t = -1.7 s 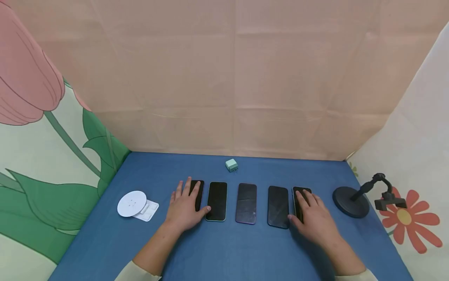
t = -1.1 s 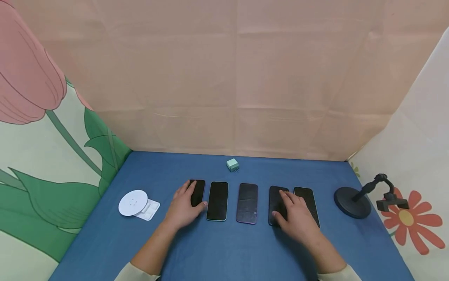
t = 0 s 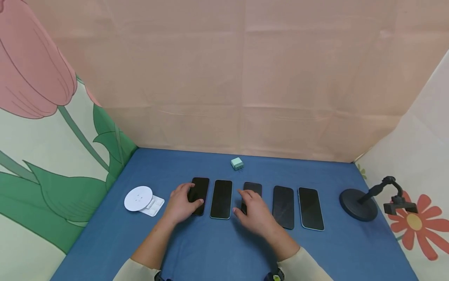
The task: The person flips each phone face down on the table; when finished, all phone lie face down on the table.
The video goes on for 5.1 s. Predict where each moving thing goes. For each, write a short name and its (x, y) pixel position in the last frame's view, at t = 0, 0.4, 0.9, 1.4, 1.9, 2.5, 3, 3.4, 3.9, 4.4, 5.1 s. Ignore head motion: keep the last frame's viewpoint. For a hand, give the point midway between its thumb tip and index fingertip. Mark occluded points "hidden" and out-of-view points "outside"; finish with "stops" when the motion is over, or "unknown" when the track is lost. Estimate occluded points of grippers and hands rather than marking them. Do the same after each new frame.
left hand: (195, 192) (192, 190) (190, 189) (190, 188) (187, 187) (180, 185) (180, 182) (182, 181) (185, 180) (188, 181) (190, 189)
right hand: (233, 200) (217, 197) (204, 197) (199, 197) (198, 198) (198, 197) (196, 196) (194, 196) (193, 195) (196, 193) (202, 192)

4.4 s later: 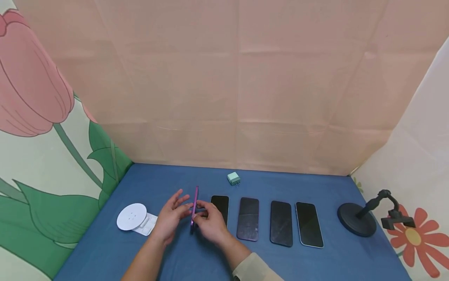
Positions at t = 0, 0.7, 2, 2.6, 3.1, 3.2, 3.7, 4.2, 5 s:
left hand: (183, 196) (186, 204) (183, 205) (178, 204) (175, 204) (175, 205) (175, 204) (183, 200) (201, 204)
right hand: (191, 209) (198, 207) (204, 212) (198, 215) (194, 216) (194, 216) (193, 218) (202, 214) (215, 209)

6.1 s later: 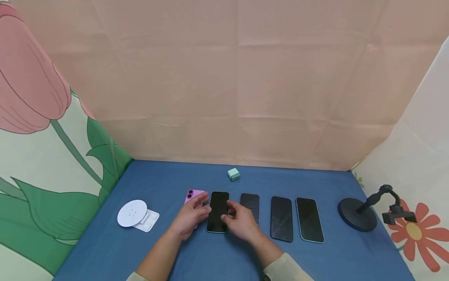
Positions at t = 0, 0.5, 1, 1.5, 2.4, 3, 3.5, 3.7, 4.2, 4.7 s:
left hand: (206, 201) (202, 198) (201, 195) (199, 193) (204, 195) (206, 201) unknown
right hand: (222, 209) (220, 209) (218, 208) (214, 208) (212, 208) (216, 207) (221, 208) (223, 209) stops

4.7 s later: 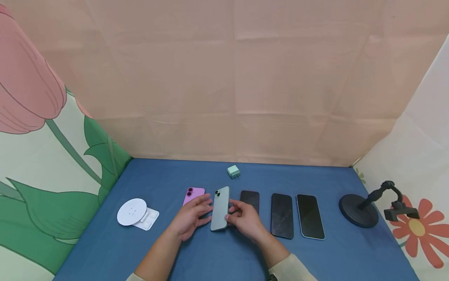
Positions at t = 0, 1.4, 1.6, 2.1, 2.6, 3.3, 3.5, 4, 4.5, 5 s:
left hand: (206, 200) (202, 199) (204, 199) (212, 199) (220, 202) (230, 206) (232, 207) (235, 208) (237, 209) (242, 211)
right hand: (224, 209) (221, 213) (222, 213) (234, 208) (244, 207) (254, 209) (254, 209) (254, 211) (253, 211) (252, 207)

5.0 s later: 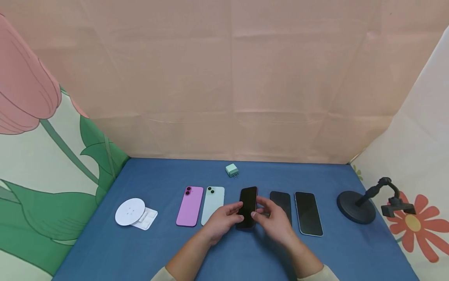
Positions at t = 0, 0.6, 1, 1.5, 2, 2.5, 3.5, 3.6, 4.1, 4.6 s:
left hand: (240, 210) (246, 212) (246, 212) (240, 210) (235, 210) (230, 211) stops
right hand: (251, 205) (248, 202) (245, 201) (246, 203) (243, 209) stops

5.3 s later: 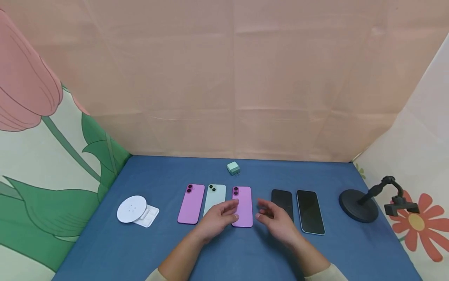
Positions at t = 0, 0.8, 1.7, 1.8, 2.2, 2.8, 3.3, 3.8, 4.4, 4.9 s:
black smartphone: (282, 211) (282, 211) (282, 211) (282, 211) (282, 211) (282, 209) (279, 206) (276, 206) (270, 205) (266, 205)
left hand: (235, 207) (255, 212) (269, 217) (270, 217) (271, 218) (272, 218) (271, 217) (270, 210) (266, 209) (259, 208)
right hand: (254, 208) (276, 208) (286, 211) (286, 211) (287, 210) (289, 204) (284, 200) (280, 199) (274, 200) (274, 203)

